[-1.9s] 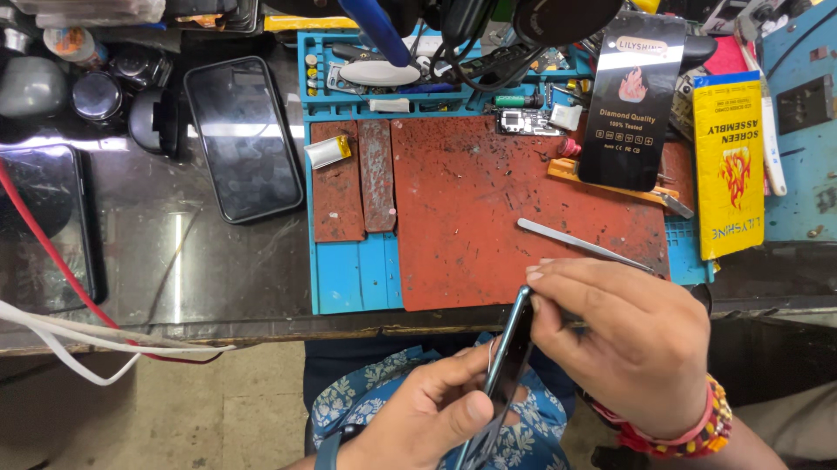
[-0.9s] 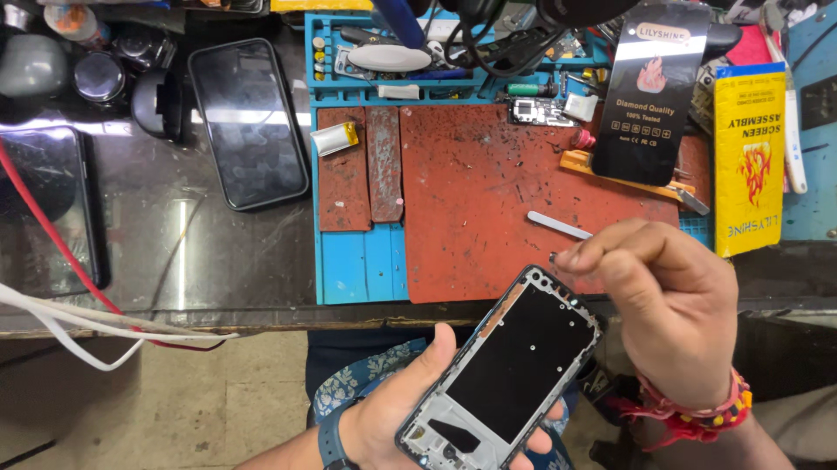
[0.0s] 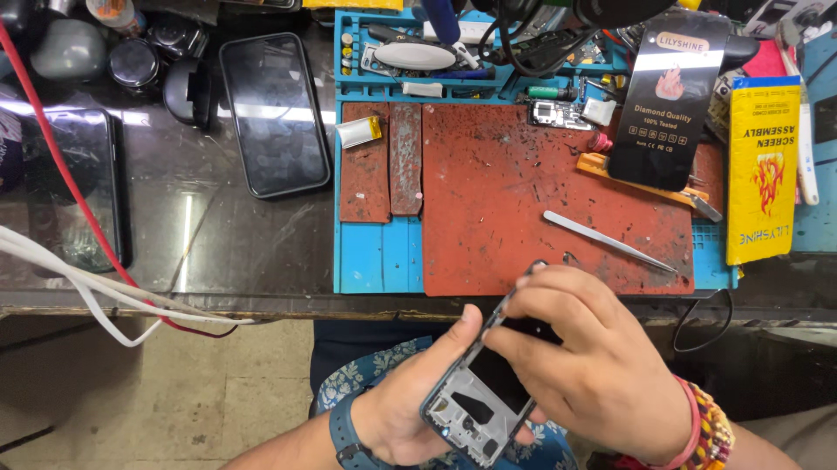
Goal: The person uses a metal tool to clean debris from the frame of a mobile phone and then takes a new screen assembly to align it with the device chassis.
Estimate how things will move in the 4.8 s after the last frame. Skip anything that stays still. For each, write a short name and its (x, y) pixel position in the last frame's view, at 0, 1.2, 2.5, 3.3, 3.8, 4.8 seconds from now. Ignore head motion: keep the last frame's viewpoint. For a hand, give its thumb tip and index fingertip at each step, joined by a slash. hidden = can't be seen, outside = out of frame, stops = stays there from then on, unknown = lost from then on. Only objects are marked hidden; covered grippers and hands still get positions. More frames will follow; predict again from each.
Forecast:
blue phone chassis without screen: (504, 366) (496, 350) stops
metal tweezers: (609, 242) (630, 254) (613, 287) (612, 275) stops
left hand: (462, 305)/(538, 344) (461, 286)/(540, 318) (467, 290)/(535, 313) (467, 293)/(534, 323) stops
right hand: (524, 353)/(498, 328) (601, 271)/(624, 249) (587, 300)/(608, 292) (589, 286)/(606, 284) (582, 298)/(603, 290) (580, 290)/(598, 286)

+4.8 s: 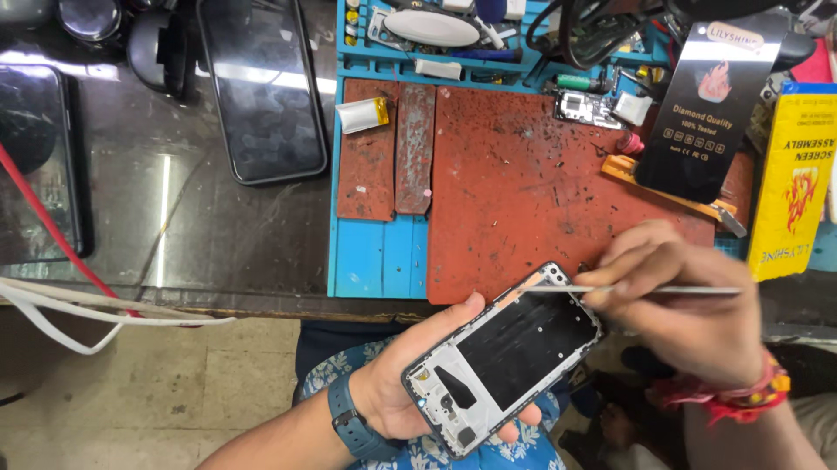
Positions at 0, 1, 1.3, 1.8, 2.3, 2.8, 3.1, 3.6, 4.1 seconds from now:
metal tweezers: (632, 289) (653, 272) (656, 267) (646, 297) (654, 293) (652, 284) (661, 281) (606, 319) (589, 348)
right hand: (597, 301)/(619, 299) (620, 277)/(647, 276) (618, 271)/(644, 280) (612, 303)/(631, 300) (610, 296)/(636, 295) (618, 291)/(643, 288) (614, 292)/(640, 292) (570, 330)/(600, 327) (543, 360)/(574, 352)

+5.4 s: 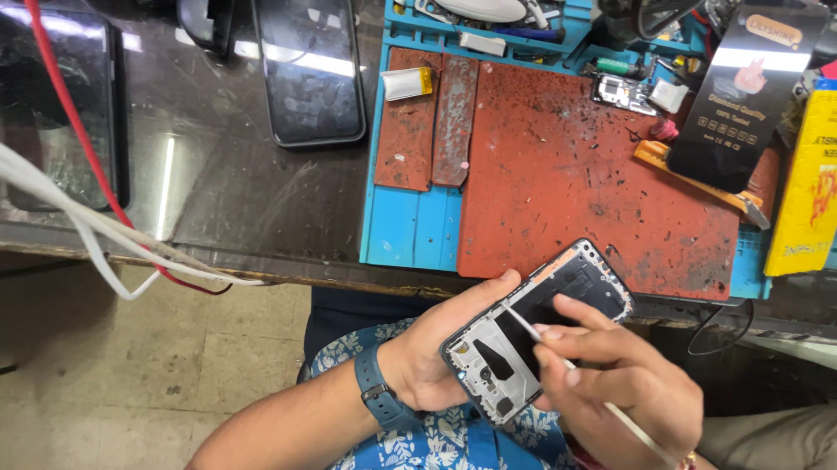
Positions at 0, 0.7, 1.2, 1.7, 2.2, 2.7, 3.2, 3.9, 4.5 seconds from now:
metal tweezers: (588, 388) (596, 371) (623, 356) (637, 355) (614, 372) (610, 373) (594, 395) (632, 359) (636, 345)
left hand: (503, 273)/(554, 308) (501, 273)/(563, 314) (502, 274)/(572, 311) (501, 277)/(572, 312) (506, 277)/(575, 315) (500, 280)/(567, 317) (511, 278)/(563, 324) (505, 279)/(569, 315) (505, 274)/(573, 307)
right hand: (538, 355)/(571, 371) (566, 323)/(595, 354) (588, 304)/(614, 338) (592, 299)/(619, 331) (581, 317)/(603, 350) (564, 333)/(594, 362) (562, 346)/(589, 375) (581, 321)/(614, 354) (598, 311)/(627, 342)

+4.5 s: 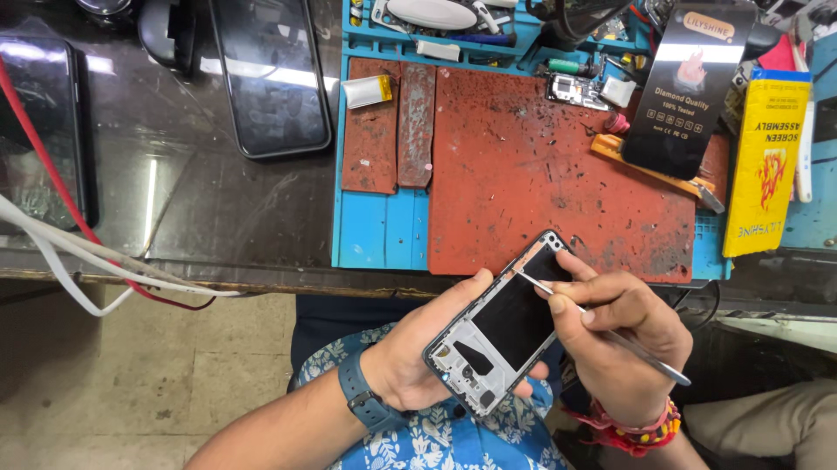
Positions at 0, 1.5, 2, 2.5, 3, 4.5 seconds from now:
blue phone chassis without screen: (509, 324) (509, 328) (502, 327) (492, 297) (480, 236) (477, 227)
metal tweezers: (602, 328) (593, 236) (557, 265) (745, 286) (596, 250) (517, 354)
left hand: (474, 269)/(542, 296) (479, 272)/(537, 308) (473, 270)/(534, 304) (448, 277)/(512, 275) (467, 259)/(478, 207) (461, 248)/(476, 212)
right hand: (565, 298)/(593, 325) (566, 261)/(552, 239) (550, 279)/(535, 261) (726, 271)/(688, 272) (551, 250)/(550, 229) (470, 356)/(465, 331)

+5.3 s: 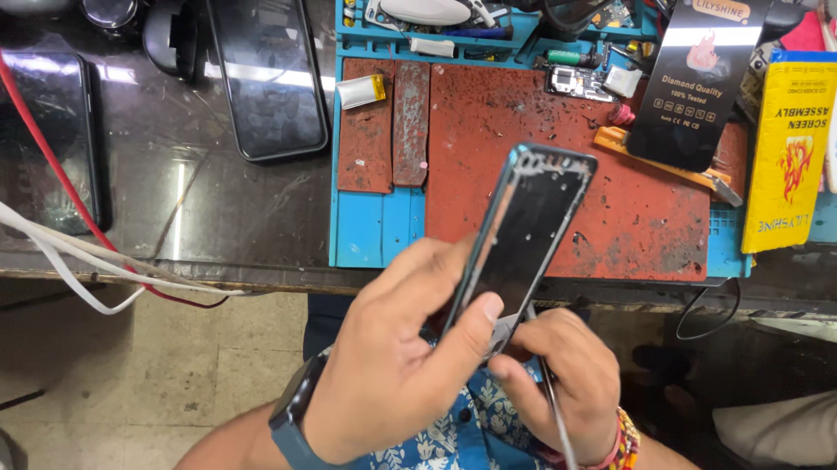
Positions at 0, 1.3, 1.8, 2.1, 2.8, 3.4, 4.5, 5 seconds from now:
blue phone chassis without screen: (514, 255) (572, 268) (494, 222) (477, 219) (494, 254) (483, 258) (475, 264) (477, 262)
metal tweezers: (551, 389) (584, 368) (640, 376) (686, 376) (694, 338) (602, 252) (596, 237) (597, 246)
left hand: (486, 312)/(498, 253) (543, 337)/(538, 265) (490, 264)/(482, 216) (471, 241)/(478, 185) (485, 270)/(492, 222) (474, 269)/(479, 215) (460, 273)/(438, 195) (458, 276)/(432, 191)
right hand: (493, 357)/(512, 340) (528, 308)/(540, 300) (605, 343)/(605, 345) (687, 369)/(653, 375) (686, 304)/(660, 293) (558, 222)/(582, 232) (549, 218)/(569, 223) (551, 222)/(574, 231)

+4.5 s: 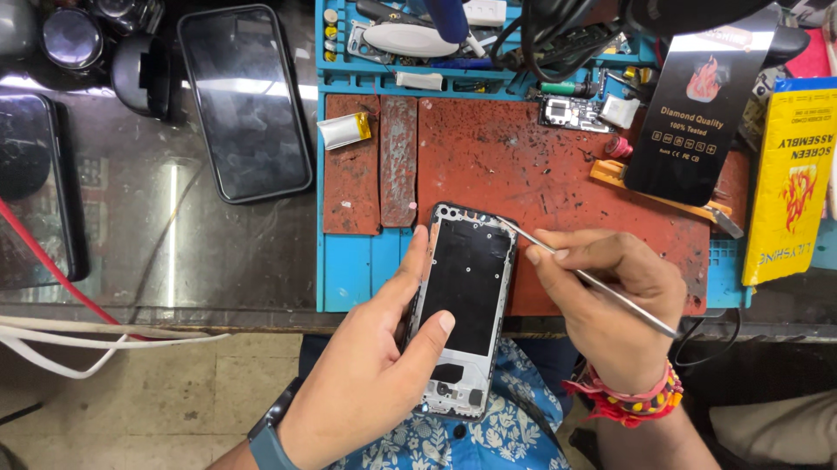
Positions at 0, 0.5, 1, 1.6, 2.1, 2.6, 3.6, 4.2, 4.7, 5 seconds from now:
blue phone chassis without screen: (462, 309) (464, 305) (473, 301) (482, 298) (488, 299) (487, 299) (489, 304) (493, 305) (494, 308) (475, 308)
metal tweezers: (588, 278) (590, 287) (599, 319) (592, 305) (589, 309) (608, 331) (581, 355) (585, 334) (593, 385) (653, 388)
left hand: (445, 322)/(422, 234) (444, 322)/(416, 227) (463, 329)/(442, 228) (472, 336)/(448, 231) (479, 342)/(455, 236) (479, 342)/(456, 239) (482, 344)/(460, 240) (488, 351)/(462, 243) (489, 347)/(465, 242) (463, 330)/(408, 227)
right hand: (539, 256)/(561, 263) (542, 259)/(566, 270) (547, 280)/(570, 295) (542, 270)/(566, 285) (543, 263)/(570, 282) (545, 299)/(572, 314) (527, 304)/(554, 319) (536, 283)/(557, 296) (526, 337)/(552, 348) (591, 340)/(615, 372)

